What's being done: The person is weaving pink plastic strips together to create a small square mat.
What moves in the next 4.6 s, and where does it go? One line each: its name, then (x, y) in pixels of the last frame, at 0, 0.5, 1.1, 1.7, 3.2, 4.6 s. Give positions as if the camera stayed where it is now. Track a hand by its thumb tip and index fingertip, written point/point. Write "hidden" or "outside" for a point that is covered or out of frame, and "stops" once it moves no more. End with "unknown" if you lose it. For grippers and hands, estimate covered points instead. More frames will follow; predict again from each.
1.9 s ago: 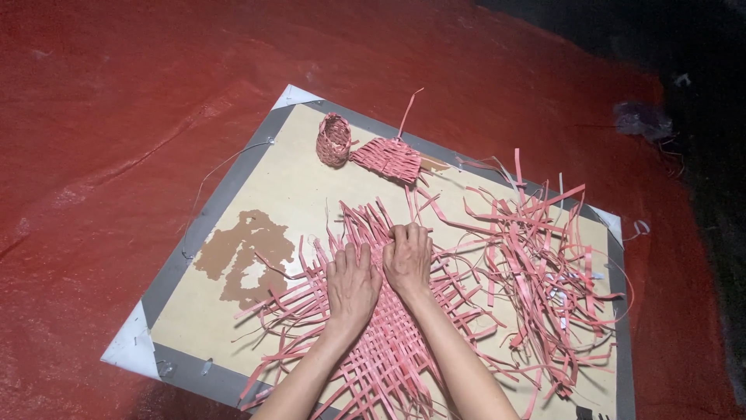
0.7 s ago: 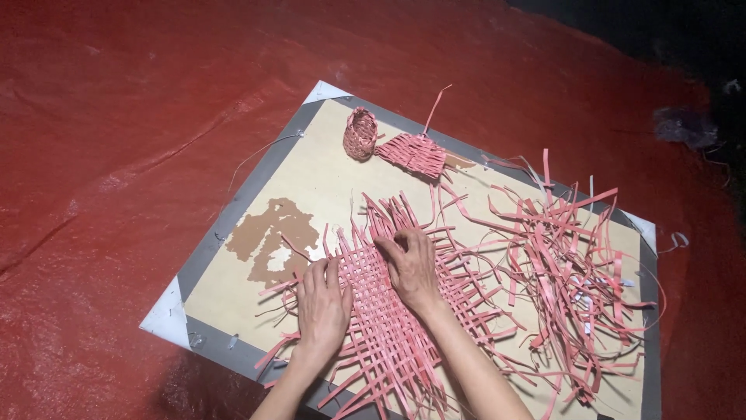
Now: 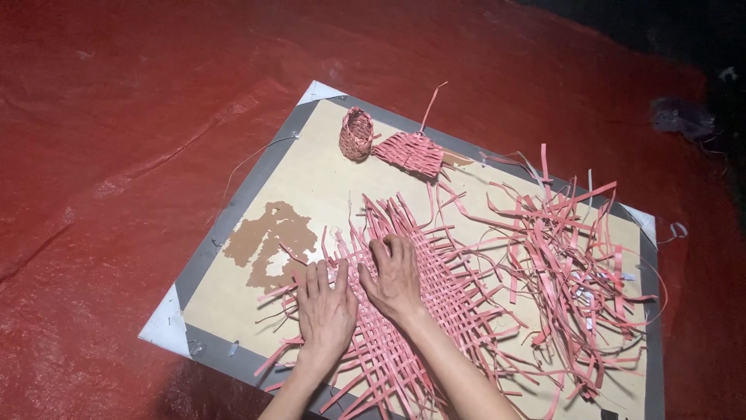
left hand: (349, 289)/(342, 259) (350, 289)/(341, 258) (352, 289)/(340, 258) (351, 289)/(340, 259) (350, 290)/(341, 259) (321, 279)/(324, 259)
right hand: (361, 265)/(372, 243) (364, 263)/(374, 244) (364, 261)/(364, 245) (367, 262)/(368, 247) (400, 242)/(399, 232) (345, 273)/(364, 242)

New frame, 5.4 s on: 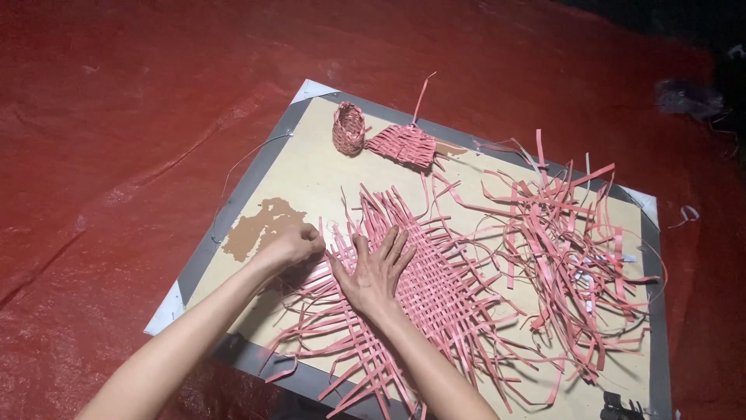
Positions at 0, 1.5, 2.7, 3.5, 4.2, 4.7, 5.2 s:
left hand: (325, 246)/(320, 247) (328, 266)/(325, 260) (325, 259)/(326, 256) (329, 257)/(330, 265) (327, 259)/(330, 247) (331, 266)/(331, 248) (336, 268)/(330, 249)
right hand: (332, 264)/(355, 242) (341, 259)/(355, 239) (334, 266)/(355, 238) (333, 266)/(357, 236) (348, 256)/(356, 237) (354, 259)/(356, 238) (332, 275)/(355, 239)

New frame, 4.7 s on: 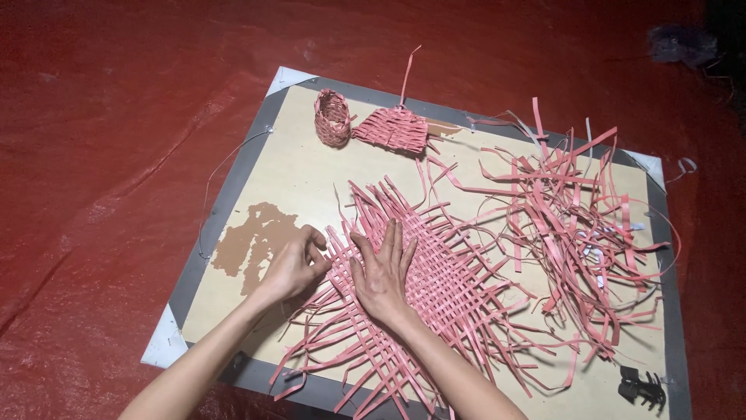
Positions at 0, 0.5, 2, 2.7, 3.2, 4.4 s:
right hand: (351, 261)/(351, 238) (329, 282)/(350, 240) (344, 266)/(346, 236) stops

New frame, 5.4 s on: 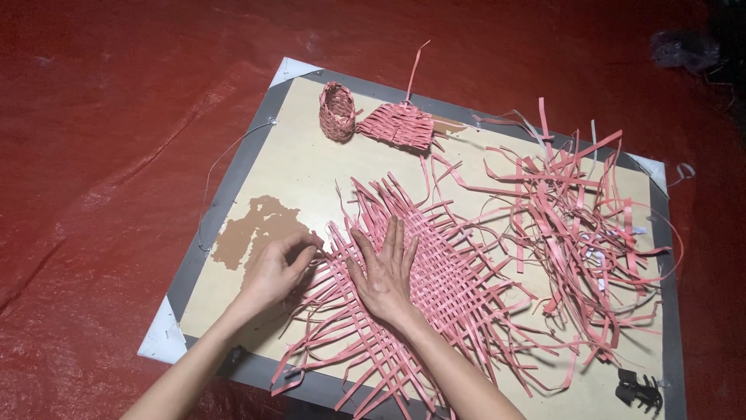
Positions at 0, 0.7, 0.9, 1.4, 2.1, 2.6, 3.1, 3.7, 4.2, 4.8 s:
left hand: (315, 255)/(323, 250) (319, 271)/(327, 266) (315, 264)/(322, 253) (315, 235)/(325, 235) (326, 254)/(333, 250) (335, 232)/(333, 227) (340, 245)/(338, 232) (343, 229)/(344, 232) (355, 236)/(360, 231) (357, 253)/(353, 249)
right hand: (348, 262)/(351, 233) (349, 261)/(353, 233) (350, 261)/(354, 232) (356, 258)/(354, 233) (356, 262)/(354, 237) (359, 260)/(358, 232) (358, 269)/(357, 246) (357, 267)/(352, 252) (377, 267)/(364, 241) (378, 267)/(365, 244)

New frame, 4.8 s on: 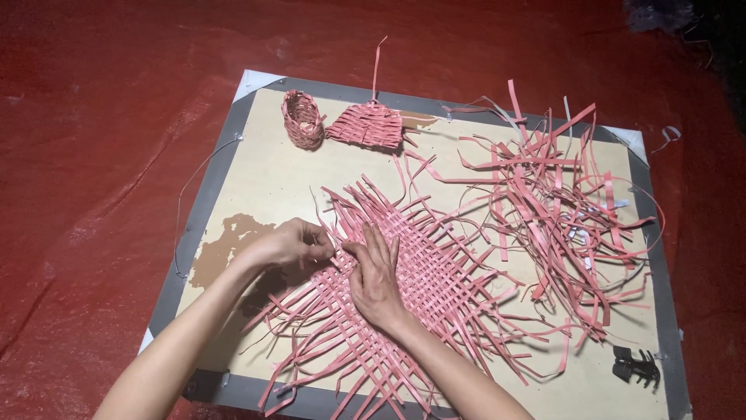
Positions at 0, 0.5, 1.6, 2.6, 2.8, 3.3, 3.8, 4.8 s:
right hand: (358, 271)/(342, 250) (357, 271)/(341, 252) (345, 271)/(342, 253) (340, 273)/(338, 266) stops

